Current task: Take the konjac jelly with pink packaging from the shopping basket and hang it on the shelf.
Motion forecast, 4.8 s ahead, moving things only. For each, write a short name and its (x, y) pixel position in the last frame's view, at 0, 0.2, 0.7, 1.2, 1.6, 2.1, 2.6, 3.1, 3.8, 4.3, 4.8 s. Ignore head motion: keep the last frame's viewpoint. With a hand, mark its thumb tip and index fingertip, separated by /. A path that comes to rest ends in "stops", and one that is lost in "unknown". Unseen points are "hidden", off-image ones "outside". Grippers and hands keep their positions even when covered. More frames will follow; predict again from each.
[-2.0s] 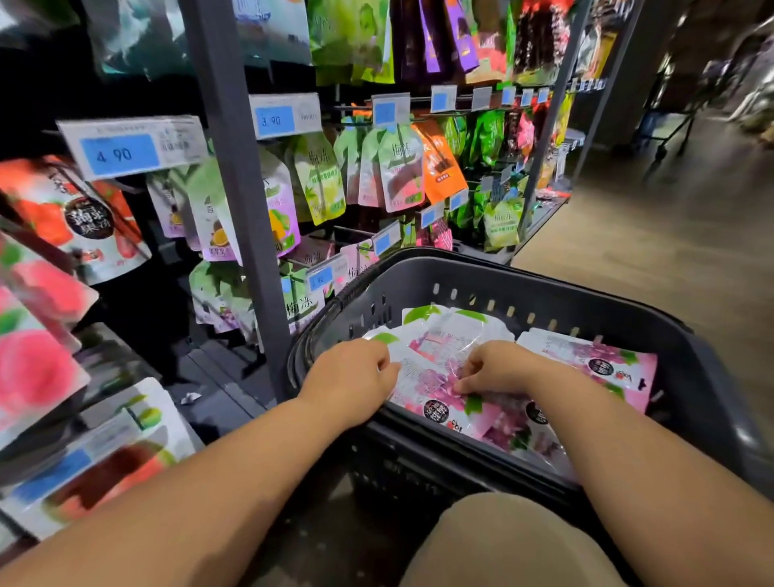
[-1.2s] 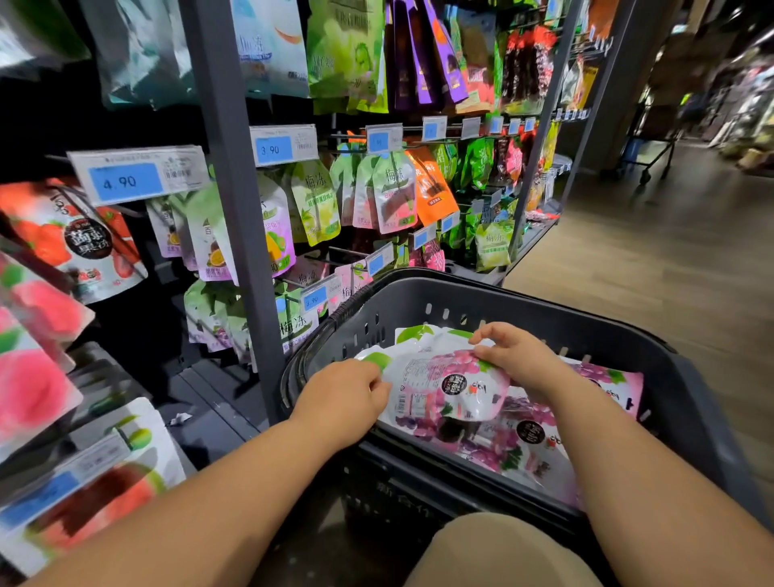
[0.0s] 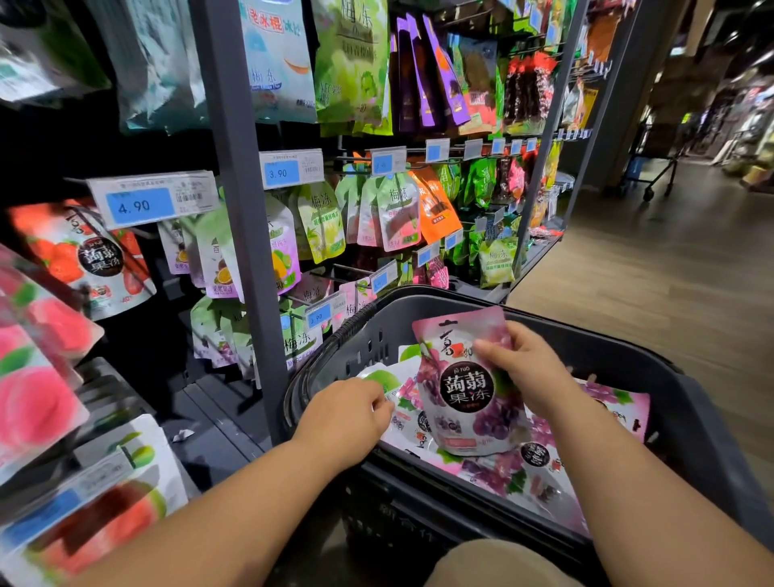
pink grape konjac jelly pouch: (468, 381) (464, 378) (439, 369) (443, 340) (394, 315) (377, 316) (379, 318) (379, 319) (373, 317) (363, 312) (330, 313)
pink grape konjac jelly pouch: (414, 424) (414, 424) (414, 424) (414, 424) (414, 424) (414, 424) (454, 410) (456, 391) (465, 391) (478, 381) (473, 261)
left hand: (391, 392)/(374, 408) (408, 401)/(380, 408) (425, 345)/(418, 334) (447, 379)/(436, 361) (406, 370)/(401, 351) (394, 367)/(389, 351) (395, 370)/(389, 354) (394, 370)/(389, 353) (392, 367)/(385, 348) (387, 362)/(380, 343) (363, 362)/(353, 340)
right hand: (471, 347)/(473, 339) (471, 343)/(471, 336) (458, 335)/(454, 320) (458, 329)/(453, 316) (462, 336)/(458, 341) (465, 388)/(489, 359) (485, 364)/(501, 373) (492, 356)/(493, 354) (505, 364)/(498, 361) (497, 365)/(505, 373) (483, 312)/(493, 336)

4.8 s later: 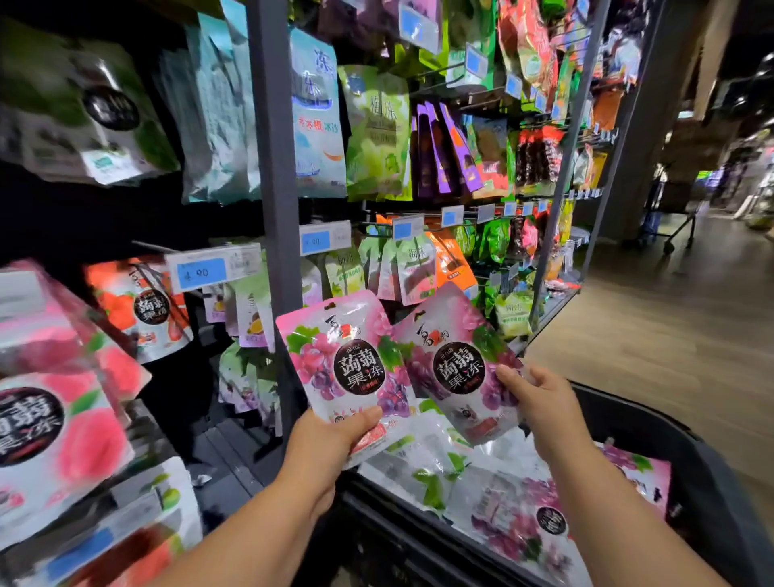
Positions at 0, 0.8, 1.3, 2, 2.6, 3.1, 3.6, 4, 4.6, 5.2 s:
pink grape konjac jelly pouch: (351, 367) (27, 284) outside outside hidden outside outside outside outside outside
pink grape konjac jelly pouch: (457, 363) outside outside outside outside outside hidden hidden hidden hidden
left hand: (379, 414)/(371, 392) (141, 320)/(131, 320) outside outside unknown
right hand: (493, 369)/(503, 393) (225, 260)/(235, 274) outside outside outside outside outside outside outside outside

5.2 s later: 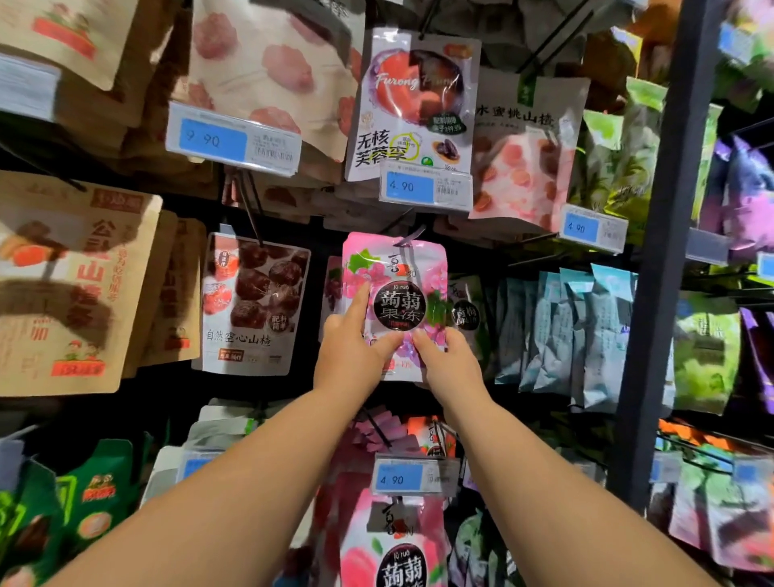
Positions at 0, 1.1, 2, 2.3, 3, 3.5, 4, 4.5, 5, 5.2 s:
left hand: (401, 327)/(363, 275) outside outside outside outside outside outside outside outside outside
right hand: (415, 326)/(416, 337) outside outside outside outside outside outside outside outside outside

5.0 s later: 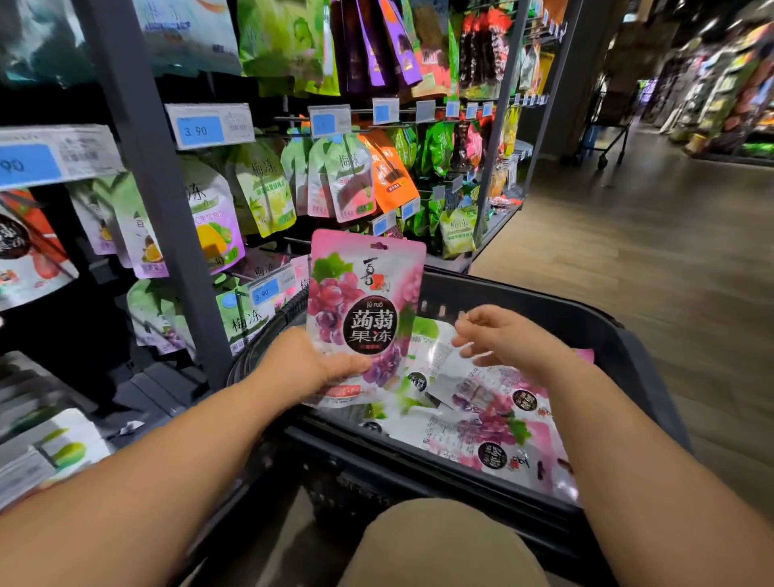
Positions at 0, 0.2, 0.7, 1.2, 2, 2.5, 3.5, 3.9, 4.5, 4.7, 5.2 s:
pink grape konjac jelly pouch: (363, 320) (340, 313) (344, 319) (345, 317) (342, 317) (343, 317) outside hidden hidden hidden hidden
pink grape konjac jelly pouch: (474, 445) (474, 445) (472, 448) (463, 415) (433, 362) (441, 358) (216, 254) outside hidden hidden hidden
left hand: (375, 367)/(356, 352) (359, 358)/(342, 337) (369, 363)/(346, 342) (360, 360)/(343, 343) (364, 365)/(346, 344) (359, 362)/(345, 347) (204, 297)/(193, 314) outside unknown
right hand: (453, 325)/(455, 333) (460, 401)/(468, 402) (469, 431)/(484, 419) (457, 371)/(473, 377) (471, 350)/(446, 330) (454, 329)/(455, 328) (241, 153)/(252, 174) outside unknown

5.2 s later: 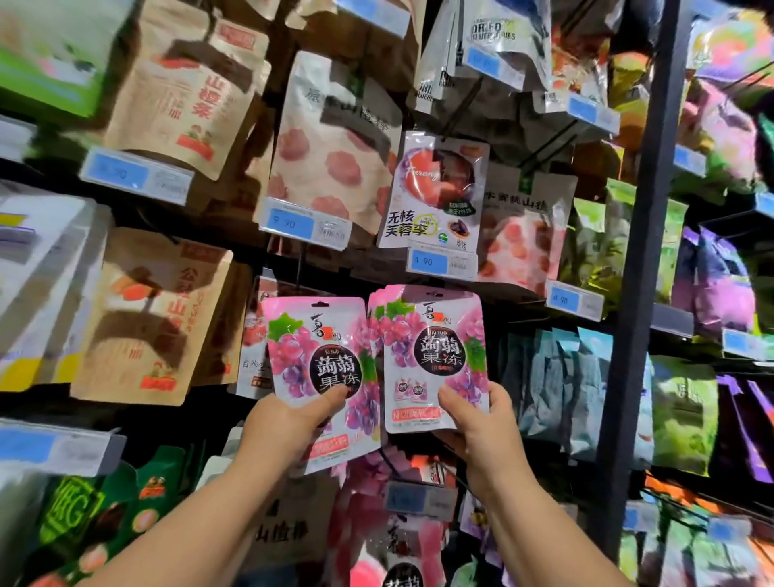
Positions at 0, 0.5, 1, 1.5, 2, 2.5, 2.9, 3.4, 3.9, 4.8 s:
pink grape konjac jelly pouch: (327, 378) (321, 385) (334, 376) (388, 364) (435, 365) (436, 362) (430, 355) (429, 349) (430, 360) (422, 350)
pink grape konjac jelly pouch: (435, 359) (429, 353) (420, 352) (454, 328) hidden hidden hidden hidden hidden hidden
left hand: (343, 382)/(322, 420) (347, 391)/(324, 413) (349, 383)/(337, 409) (396, 376)/(394, 380) (455, 379)/(440, 377) (447, 378)/(387, 340) (443, 368)/(388, 317) (436, 362)/(400, 311) (435, 378)/(404, 315) (429, 364)/(396, 310)
right hand: (439, 392)/(455, 379) (433, 382)/(442, 374) (437, 379)/(462, 385) (429, 370)/(425, 373) (443, 390)/(445, 377) (440, 385)/(448, 372) (433, 375)/(439, 370) (428, 369)/(438, 366) (433, 380)/(451, 362) (428, 367)/(449, 357)

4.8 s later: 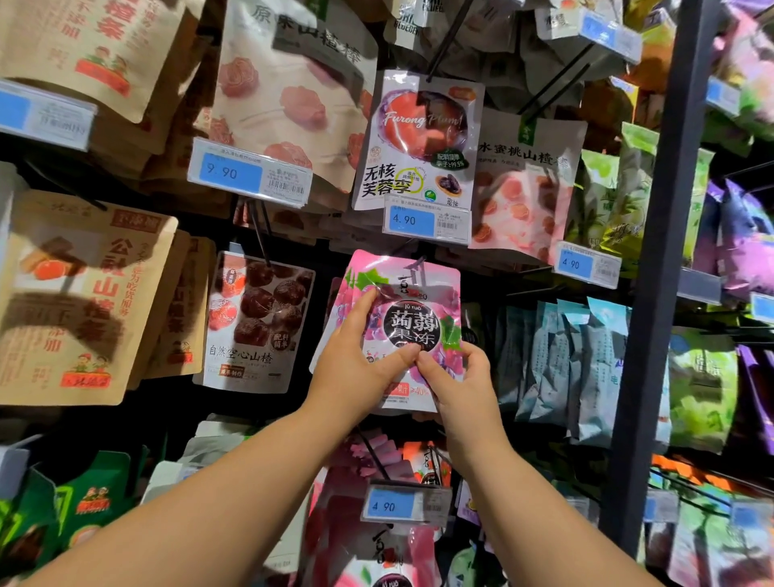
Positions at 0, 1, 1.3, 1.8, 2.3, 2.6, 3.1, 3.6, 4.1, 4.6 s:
left hand: (415, 346)/(374, 282) (407, 374)/(374, 335) (515, 492)/(499, 446) outside outside outside outside outside outside outside
right hand: (414, 349)/(440, 336) (434, 380)/(445, 377) (543, 472)/(553, 471) outside outside outside outside outside outside outside

